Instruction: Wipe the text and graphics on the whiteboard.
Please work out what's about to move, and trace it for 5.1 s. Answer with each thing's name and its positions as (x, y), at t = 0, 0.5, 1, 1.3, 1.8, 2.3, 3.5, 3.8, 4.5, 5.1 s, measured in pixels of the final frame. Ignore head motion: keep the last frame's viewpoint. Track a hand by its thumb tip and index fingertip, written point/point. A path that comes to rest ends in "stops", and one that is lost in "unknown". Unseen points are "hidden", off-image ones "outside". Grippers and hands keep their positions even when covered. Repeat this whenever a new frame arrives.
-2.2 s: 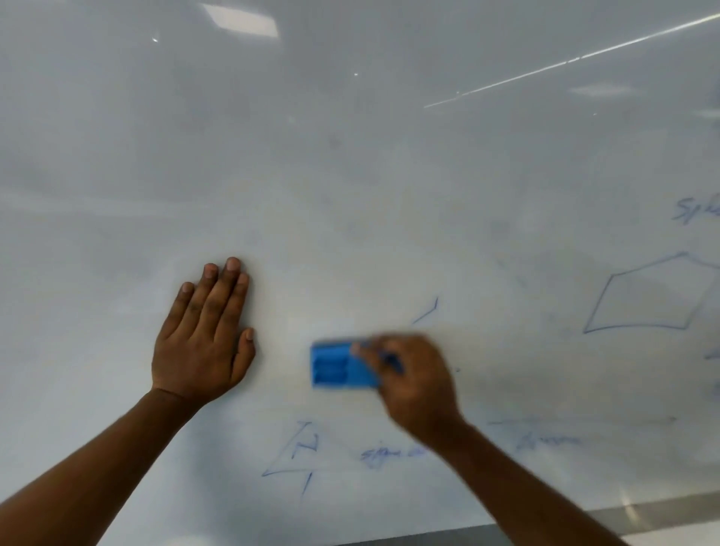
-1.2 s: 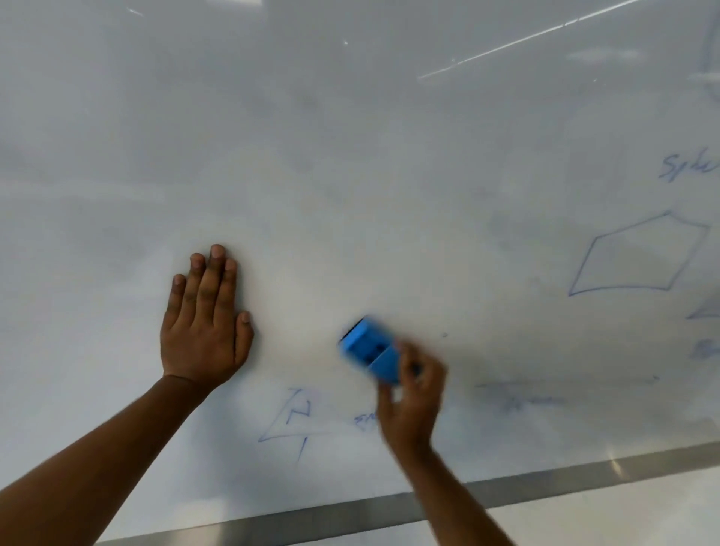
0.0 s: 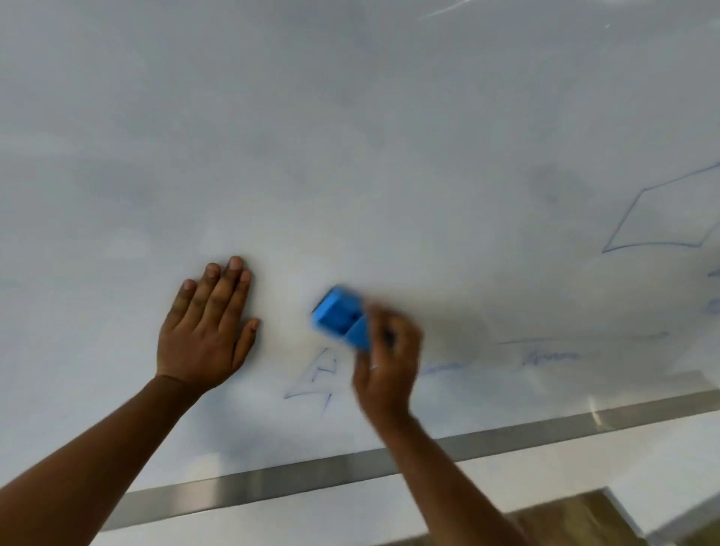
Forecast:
blue whiteboard eraser: (353, 321) (331, 326) (366, 305) (308, 432) (318, 418) (393, 335) (490, 361) (315, 405) (225, 438) (306, 373)
left hand: (249, 312)/(233, 264) (248, 314)/(233, 269) (247, 313)/(231, 270) (247, 313)/(233, 269) (247, 313)/(233, 270) (248, 317)/(233, 273) (291, 309)/(286, 260) (291, 309)/(288, 260) (211, 314)/(202, 265) (104, 315)/(99, 270)
right hand: (362, 335)/(369, 306) (342, 333)/(349, 304) (373, 317)/(384, 286) (313, 432)/(296, 425) (321, 422)/(315, 402) (398, 348)/(417, 322) (470, 374)/(507, 363) (314, 418)/(336, 382) (227, 455)/(239, 414) (291, 380)/(336, 375)

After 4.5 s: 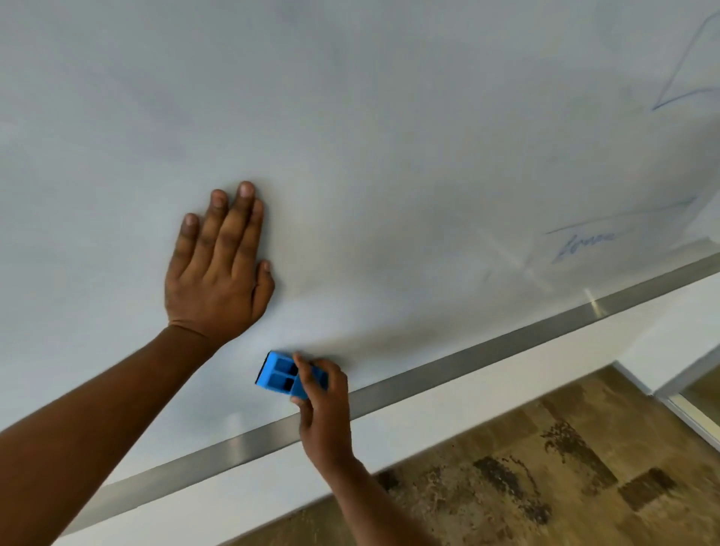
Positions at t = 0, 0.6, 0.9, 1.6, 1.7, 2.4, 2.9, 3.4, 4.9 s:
blue whiteboard eraser: (292, 377) (361, 299) (225, 356) (323, 357) (333, 352) (531, 194) outside outside outside
left hand: (257, 252)/(238, 193) (143, 272)/(126, 217) (127, 277)/(117, 223) (140, 288)/(108, 224) (166, 286)/(119, 224) (415, 135)/(408, 29) outside outside outside
right hand: (298, 393)/(302, 352) (348, 308)/(392, 295) (237, 373)/(227, 334) (321, 363)/(329, 334) (340, 354)/(334, 338) (545, 205)/(534, 186) outside outside outside

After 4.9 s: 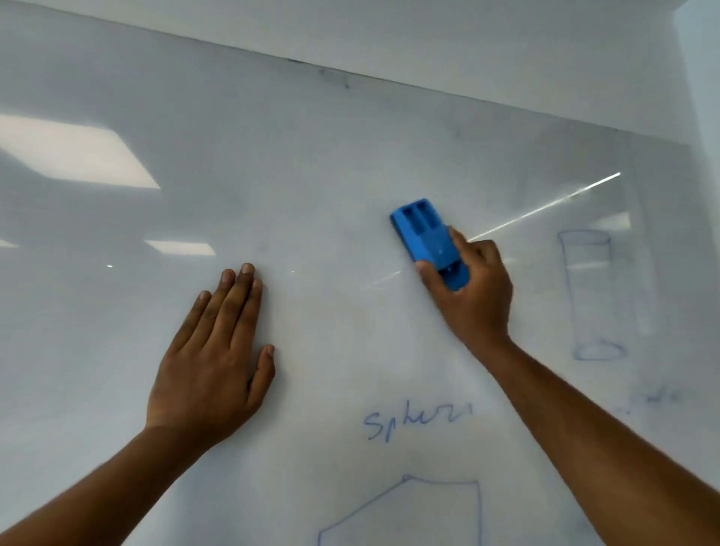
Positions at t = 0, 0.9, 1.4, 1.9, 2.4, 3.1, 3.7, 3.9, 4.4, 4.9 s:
blue whiteboard eraser: (431, 244) (338, 502) (350, 524) (394, 507) (518, 468) outside outside outside outside outside
left hand: (264, 340)/(246, 276) (226, 448)/(218, 377) (226, 448)/(218, 382) outside/(162, 490) outside/(161, 492) outside/(161, 494) outside outside outside outside
right hand: (424, 260)/(457, 228) (338, 523)/(356, 452) outside/(382, 490) (387, 540)/(428, 494) (505, 485)/(544, 470) outside outside outside outside outside

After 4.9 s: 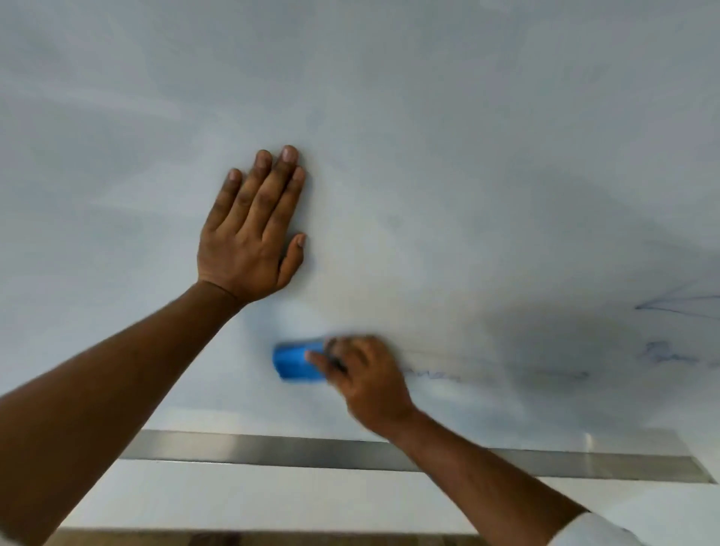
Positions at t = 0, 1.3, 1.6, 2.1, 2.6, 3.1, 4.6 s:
blue whiteboard eraser: (317, 359) (372, 413) (495, 323) (458, 372) (407, 376) (570, 381) (358, 360)
left hand: (294, 225)/(283, 162) (349, 264)/(358, 216) (351, 266)/(356, 217) (349, 267)/(353, 218) (349, 269)/(353, 219) (389, 283)/(407, 234) (130, 231)/(113, 172)
right hand: (330, 360)/(315, 346) (380, 423)/(366, 396) (485, 342)/(524, 317) (458, 387)/(478, 358) (401, 391)/(430, 371) (547, 385)/(583, 393) (342, 363)/(373, 366)

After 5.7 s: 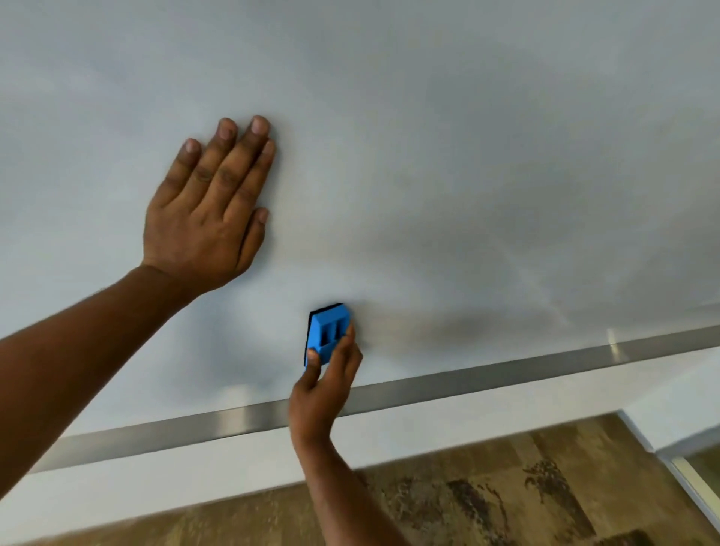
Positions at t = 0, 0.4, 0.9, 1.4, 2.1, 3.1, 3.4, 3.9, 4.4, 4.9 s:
blue whiteboard eraser: (326, 335) (364, 297) (356, 387) (346, 388) (541, 268) outside outside outside outside outside
left hand: (251, 197)/(246, 132) (252, 198)/(249, 135) (249, 200)/(248, 138) (254, 238)/(250, 185) (451, 167)/(482, 88) outside outside outside outside outside
right hand: (316, 348)/(346, 325) (364, 315)/(383, 282) (364, 405)/(342, 370) (344, 402)/(327, 380) (546, 280)/(559, 247) outside outside outside outside outside

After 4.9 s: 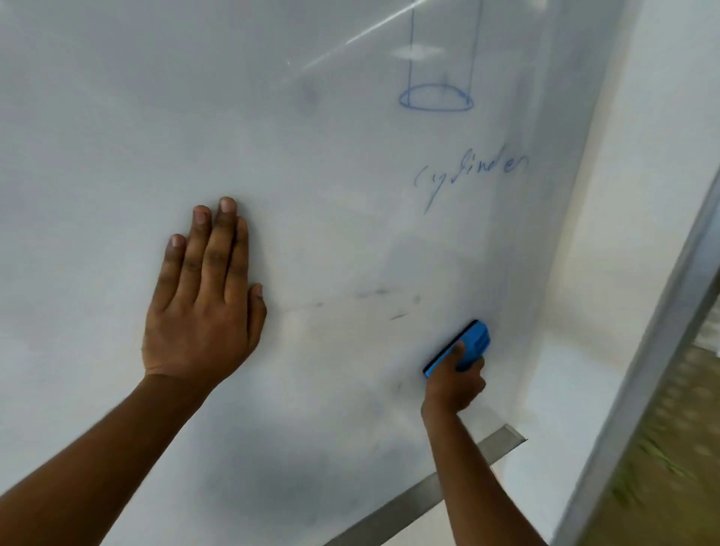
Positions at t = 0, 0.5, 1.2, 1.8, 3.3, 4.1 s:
blue whiteboard eraser: (458, 350) (461, 319) (500, 341) (467, 370) (245, 488) (275, 281)
left hand: (244, 275)/(221, 215) (246, 280)/(224, 221) (246, 285)/(228, 227) (248, 287)/(229, 229) (163, 349)/(132, 293) (75, 396)/(34, 344)
right hand: (461, 343)/(475, 357) (459, 317)/(481, 317) (498, 338)/(514, 331) (454, 374)/(474, 361) (246, 508)/(252, 466) (294, 292)/(279, 255)

